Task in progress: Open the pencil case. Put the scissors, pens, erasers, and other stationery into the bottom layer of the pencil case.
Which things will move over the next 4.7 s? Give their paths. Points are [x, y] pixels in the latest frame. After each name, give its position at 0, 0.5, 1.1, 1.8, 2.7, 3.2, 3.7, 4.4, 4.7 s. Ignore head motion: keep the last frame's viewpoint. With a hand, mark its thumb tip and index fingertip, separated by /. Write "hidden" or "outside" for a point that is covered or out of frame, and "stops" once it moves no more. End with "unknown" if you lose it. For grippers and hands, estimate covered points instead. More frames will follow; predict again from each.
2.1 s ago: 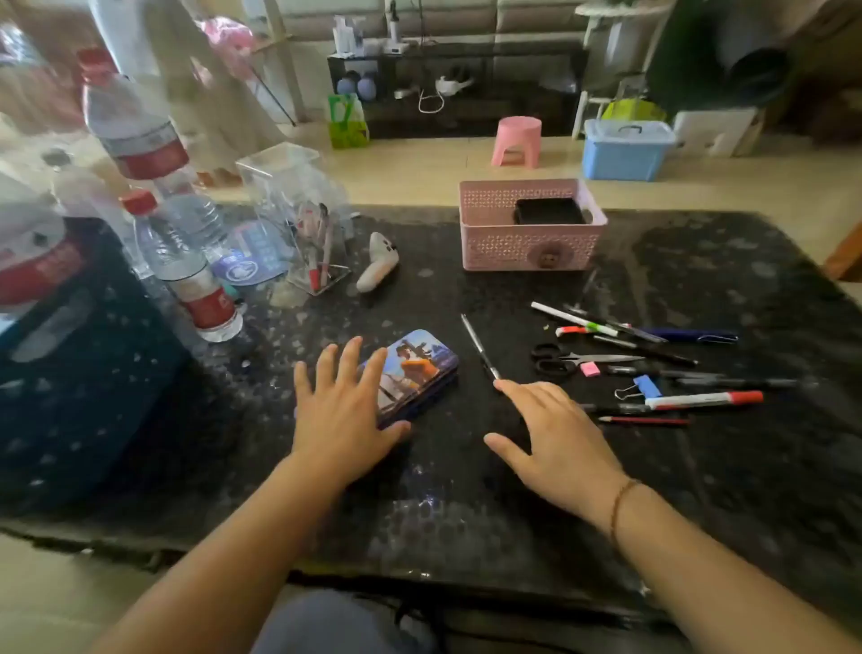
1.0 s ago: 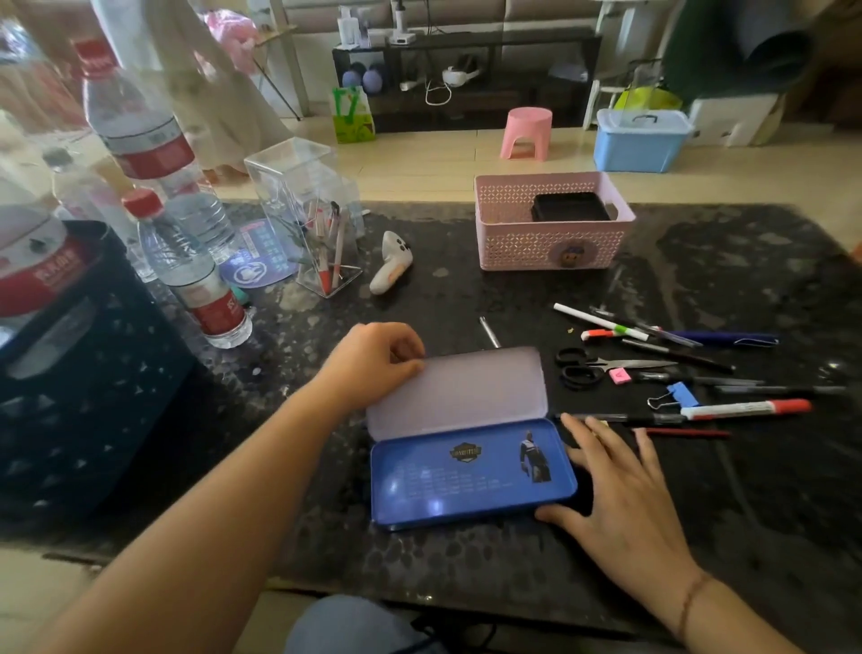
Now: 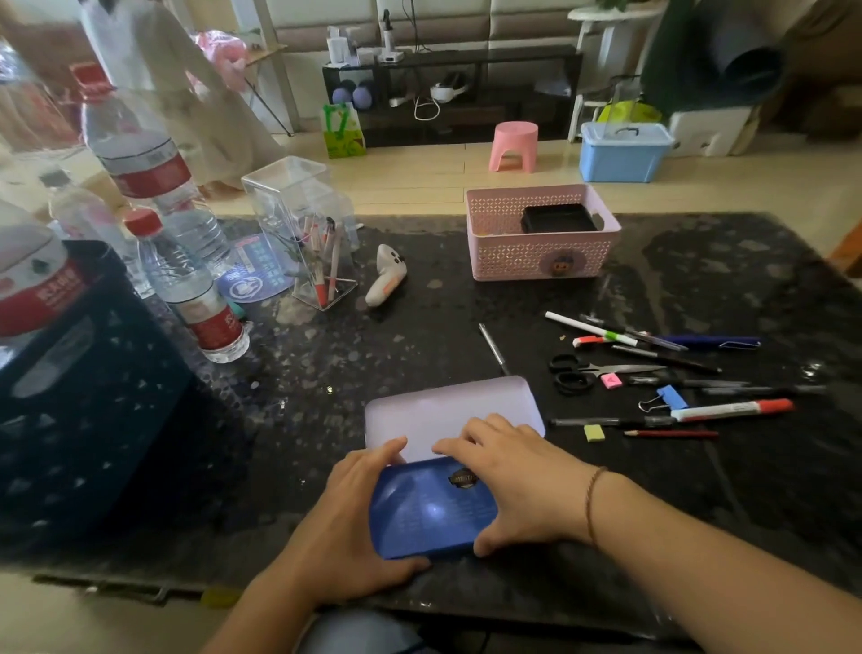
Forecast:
hinged tin pencil case: [451, 452] [458, 461] [416, 474] [434, 437] stops
blue inner tray: [458, 503] [464, 506] [718, 509] [703, 507] stops
black-handled scissors: [593, 371] [593, 371] [593, 371] [553, 341] [402, 483] [402, 483] [402, 483] [410, 486] [407, 493]
slim white pen with red cap: [603, 340] [603, 340] [603, 340] hidden [596, 339] [547, 323] [389, 454] [430, 449] [413, 451]
left hand: [427, 566]/[407, 440] [429, 582]/[405, 438] [377, 581]/[355, 440] [412, 526]/[365, 409] [413, 533]/[399, 451] [408, 527]/[381, 424] [405, 522]/[375, 420] [378, 498]/[379, 487] [378, 501]/[376, 492]
right hand: [468, 544]/[429, 441] [474, 557]/[457, 469] [721, 564]/[680, 442] [548, 353]/[543, 331] [596, 342]/[578, 324] [549, 328]/[542, 318] [392, 450]/[399, 460] [444, 458]/[434, 455] [409, 459]/[417, 457]

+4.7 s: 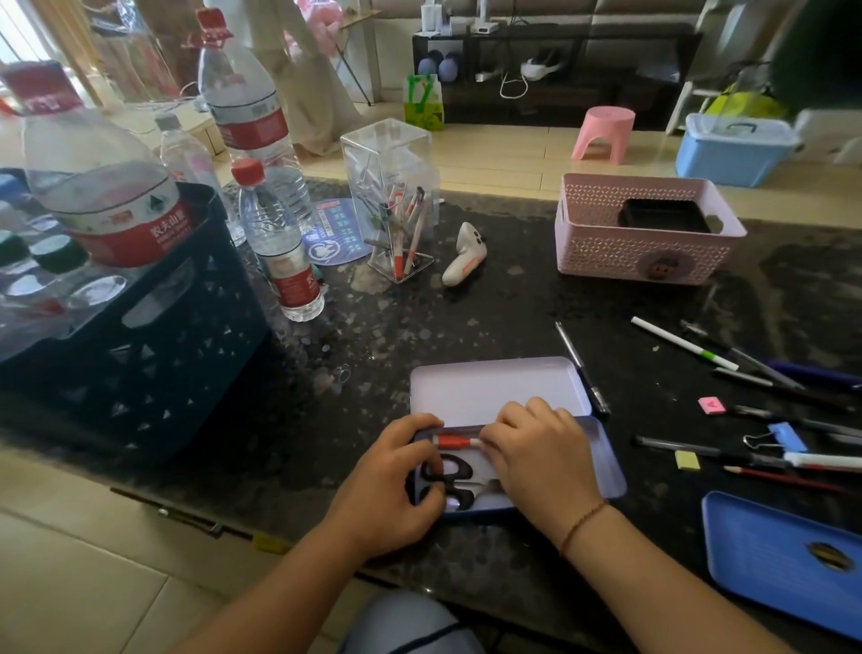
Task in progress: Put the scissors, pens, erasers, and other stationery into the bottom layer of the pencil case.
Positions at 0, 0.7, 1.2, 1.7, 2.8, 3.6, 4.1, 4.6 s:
pink eraser: [711, 405] [711, 405] [709, 404] [542, 441] [529, 432] stops
yellow eraser: [687, 460] [687, 460] [687, 460] [687, 460] [686, 456] [546, 431] stops
dark blue fountain pen: [819, 375] [819, 375] [819, 375] [819, 375] [819, 375] [819, 375] [835, 378] [644, 400]
left hand: [443, 489]/[441, 478] [459, 475]/[450, 445] [469, 496]/[472, 455] [461, 481]/[463, 443] [466, 483]/[461, 451] [464, 487]/[463, 448] [476, 498]/[462, 420] [473, 516]/[467, 427]
right hand: [478, 451]/[487, 451] [486, 460]/[482, 447] [720, 408]/[704, 392] [535, 441]/[545, 434] [681, 452]/[687, 456] [561, 444]/[552, 437] outside/[849, 361] [678, 413]/[665, 389]

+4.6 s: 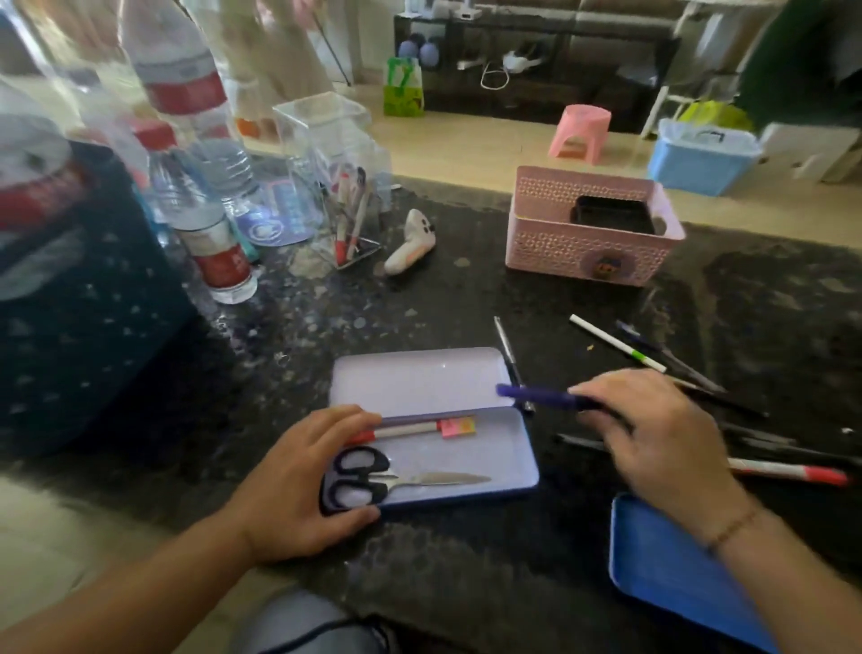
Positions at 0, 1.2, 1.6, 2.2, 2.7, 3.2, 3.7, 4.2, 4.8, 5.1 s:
dark blue fountain pen: [559, 399] [435, 449] [435, 449] [435, 449] [443, 459] [443, 448] [430, 450] stops
blue binder clip: hidden [681, 432] [503, 415] [485, 442] [506, 432] stops
thick white marker with red cap: [774, 471] [774, 471] [774, 471] [774, 471] [774, 471] [774, 471] [774, 471] [774, 477] [436, 491] [432, 498]
left hand: [376, 513]/[381, 421] [374, 512]/[391, 442] [374, 512]/[389, 437] [375, 511]/[388, 439] [375, 510]/[393, 446] [376, 508]/[392, 441] [379, 508]/[390, 427] [373, 531]/[398, 477] [374, 525]/[394, 479] [369, 525]/[390, 475]
right hand: [587, 413]/[578, 389] [676, 428]/[683, 417] [493, 415]/[507, 407] [499, 446]/[509, 445] [464, 470]/[479, 448] [479, 452]/[482, 434] [647, 404]/[641, 394] [785, 490]/[767, 469] [478, 485]/[457, 483] [475, 494]/[464, 475]

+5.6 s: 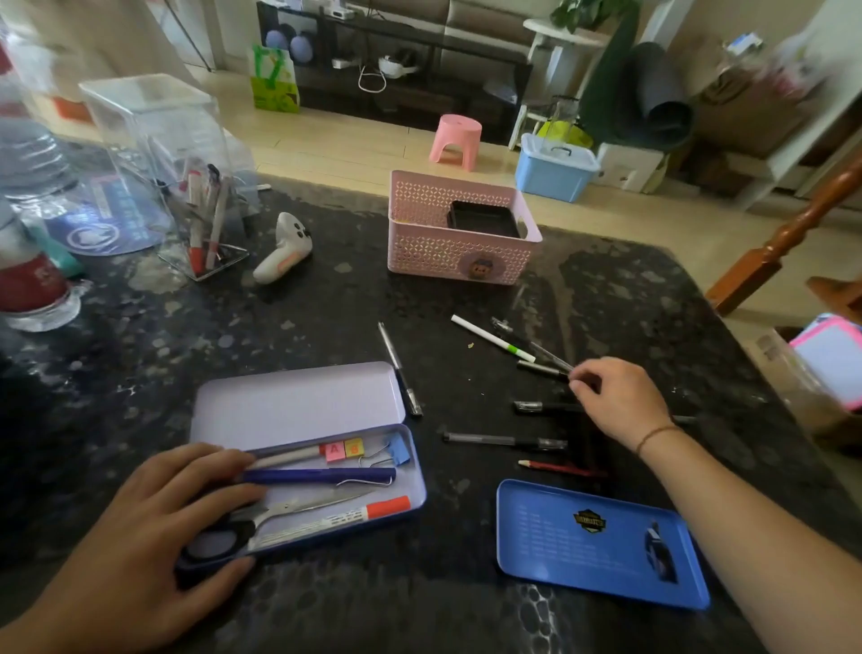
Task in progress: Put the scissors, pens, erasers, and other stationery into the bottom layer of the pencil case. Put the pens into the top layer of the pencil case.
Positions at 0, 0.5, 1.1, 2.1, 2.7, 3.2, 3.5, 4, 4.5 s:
hinged tin pencil case: [304, 458] [306, 456] [296, 457] [345, 498] [341, 484] [347, 491] [351, 484] [358, 484] [332, 492]
blue inner tray: [598, 542] [598, 542] [598, 542] [606, 548] [333, 537] [337, 552] [359, 546] [370, 536] [321, 558]
dark brown pen with silver end: [566, 375] [436, 399] [311, 486] [375, 531] hidden hidden hidden hidden hidden
clear gel pen with black cap: [505, 441] [505, 441] [505, 441] [505, 441] [505, 441] [505, 441] [505, 441] [505, 441] [507, 411]
left hand: [255, 551]/[263, 496] [250, 561]/[265, 492] [249, 558]/[258, 505] [277, 605]/[292, 474] [286, 603]/[267, 447] [288, 607]/[289, 470] [376, 604]/[340, 466] [379, 593]/[344, 472] [281, 642]/[271, 475]
right hand: [572, 380]/[567, 378] [439, 402]/[440, 399] [310, 505]/[328, 485] [649, 642]/[629, 499] [381, 597]/[388, 435] [382, 605]/[383, 454] [371, 567]/[383, 455] [495, 440]/[490, 419] [522, 417]/[517, 415]

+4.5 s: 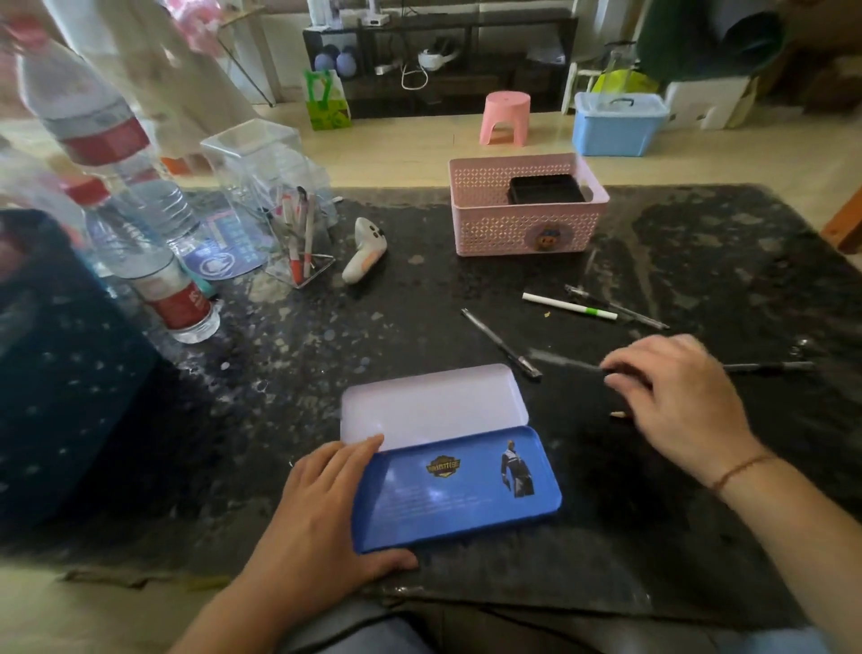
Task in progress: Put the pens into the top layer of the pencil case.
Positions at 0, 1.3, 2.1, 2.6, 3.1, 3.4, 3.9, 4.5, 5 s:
clear gel pen with black cap: [593, 367] [423, 452] stops
clear gel pen with black cap: [501, 344] [499, 340] [450, 429] [394, 484] [429, 463] [426, 465] [417, 465] stops
clear gel pen with black cap: [659, 364] [659, 364] [659, 364] [659, 364] [659, 364] [659, 364] [659, 364] [520, 398] [409, 482]
left hand: [417, 566]/[387, 438] [388, 475]/[380, 459] [399, 451]/[403, 432] [384, 493]/[383, 482] [384, 476]/[384, 464] [378, 483]/[375, 469] [388, 484]/[378, 452] [411, 573]/[385, 433] [374, 501]/[368, 469]
right hand: [609, 371]/[603, 370] [521, 360]/[526, 353] [395, 430]/[352, 416] [392, 489]/[374, 471] [473, 462]/[462, 443] [470, 456]/[463, 450] [522, 400]/[518, 390] [521, 397]/[512, 391] [402, 489]/[406, 481]

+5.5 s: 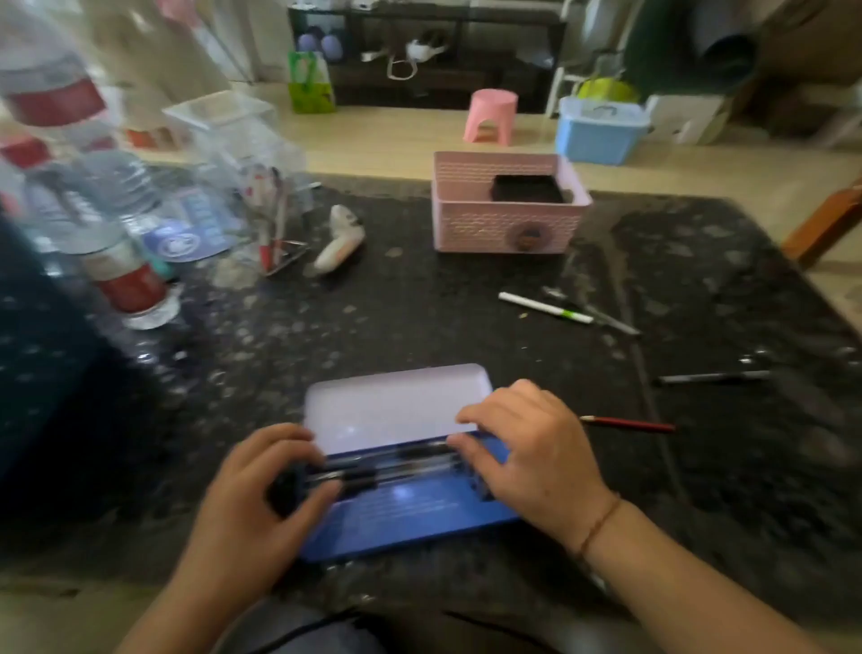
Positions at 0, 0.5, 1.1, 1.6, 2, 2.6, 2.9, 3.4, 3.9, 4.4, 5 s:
clear gel pen with black cap: [715, 376] [700, 370] [383, 504] [407, 491] [393, 494] stops
clear gel pen with black cap: [593, 310] [593, 310] [593, 310] [593, 310] [591, 311] [371, 484] [394, 505] [397, 506] [400, 502] [400, 502] hidden
clear gel pen with black cap: hidden [562, 272] [562, 272] [562, 272] [562, 272] [562, 272] [562, 272] [562, 272] [562, 272] [562, 289] [372, 524]
left hand: [334, 490]/[327, 468] [347, 448]/[337, 439] [361, 516]/[356, 510] [349, 501]/[335, 506] [337, 485]/[326, 497] [372, 489]/[366, 482] [328, 523]/[327, 515] [339, 525]/[334, 515] [347, 501]/[346, 482] [323, 472]/[325, 462] [348, 531]/[344, 520]
right hand: [455, 434]/[461, 421] [694, 370]/[682, 368] [397, 500]/[385, 493] [451, 484]/[459, 469] [615, 327]/[617, 323] [374, 494]/[368, 473] [449, 503]/[451, 492] [459, 509]/[452, 496] [520, 373]/[516, 367] [567, 288]/[559, 284] [394, 520]/[377, 506]

